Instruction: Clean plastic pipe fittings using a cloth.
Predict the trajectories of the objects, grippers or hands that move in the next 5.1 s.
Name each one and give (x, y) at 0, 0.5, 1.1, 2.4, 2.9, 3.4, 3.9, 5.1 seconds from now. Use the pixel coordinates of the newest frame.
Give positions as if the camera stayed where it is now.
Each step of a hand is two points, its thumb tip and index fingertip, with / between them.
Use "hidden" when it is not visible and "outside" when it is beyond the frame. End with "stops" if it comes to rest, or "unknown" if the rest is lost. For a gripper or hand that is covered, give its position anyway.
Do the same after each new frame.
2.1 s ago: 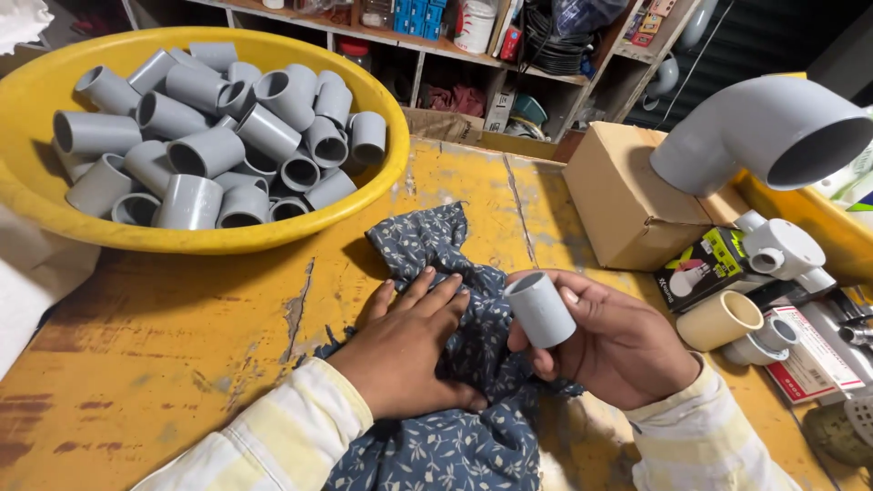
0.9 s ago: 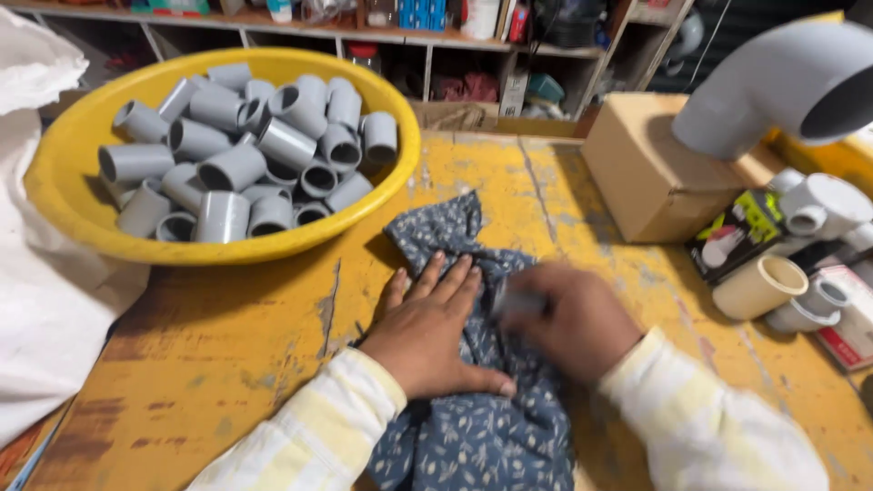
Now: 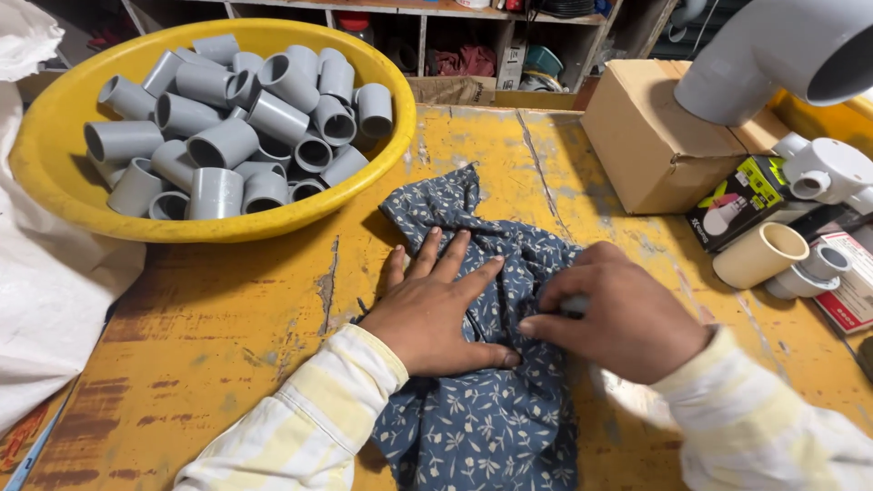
grey PVC pipe coupling: (574, 304) (570, 276) (520, 294) (514, 292) (507, 294) (501, 311) (510, 310) (511, 307)
left hand: (510, 367)/(497, 259) (504, 370)/(492, 258) (506, 372)/(476, 246) (506, 377)/(475, 251) (506, 374)/(475, 250) (501, 373)/(471, 248) (503, 375)/(464, 231) (503, 377)/(454, 219)
right hand: (539, 326)/(545, 306) (532, 284)/(549, 273) (519, 317)/(507, 266) (511, 305)/(515, 268) (510, 311)/(511, 269) (516, 311)/(514, 270) (523, 313)/(508, 274) (523, 323)/(503, 276)

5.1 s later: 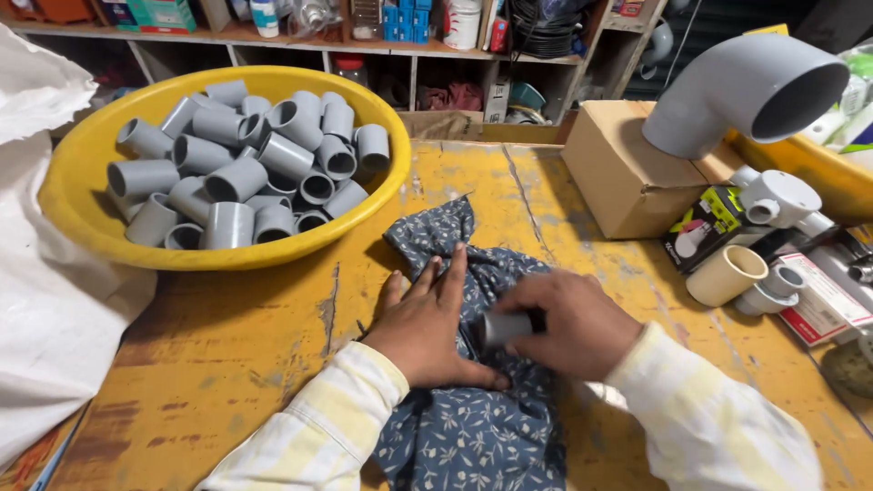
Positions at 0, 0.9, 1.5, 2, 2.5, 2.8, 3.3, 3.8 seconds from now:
grey PVC pipe coupling: (507, 327) (492, 337) (497, 314) (500, 318) (499, 326) (513, 298) (498, 315) (497, 323)
left hand: (501, 394)/(453, 247) (501, 399)/(460, 253) (502, 399)/(469, 276) stops
right hand: (518, 342)/(499, 299) (501, 347)/(487, 298) (499, 337)/(492, 287) (509, 330)/(501, 282) (505, 348)/(487, 302) (507, 333)/(487, 289) (502, 335)/(508, 302) (498, 336)/(502, 304)

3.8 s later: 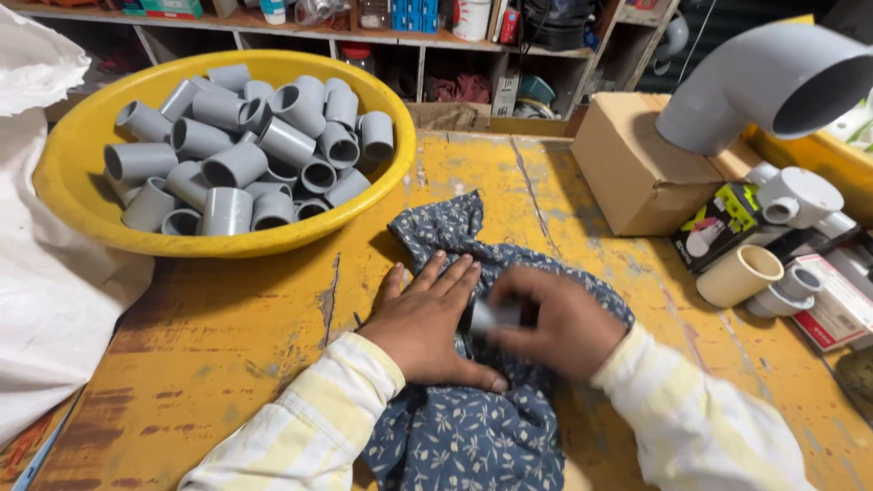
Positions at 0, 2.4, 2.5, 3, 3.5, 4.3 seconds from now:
grey PVC pipe coupling: (226, 213) (226, 213) (226, 213) (230, 215) (509, 302) (500, 295)
blue floral cloth: (486, 357) (488, 330) (492, 332) (550, 274) (477, 339) (483, 348)
left hand: (495, 395)/(467, 266) (493, 386)/(467, 262) (496, 387)/(468, 263) (485, 381)/(445, 287) (498, 390)/(456, 241) (495, 395)/(456, 250)

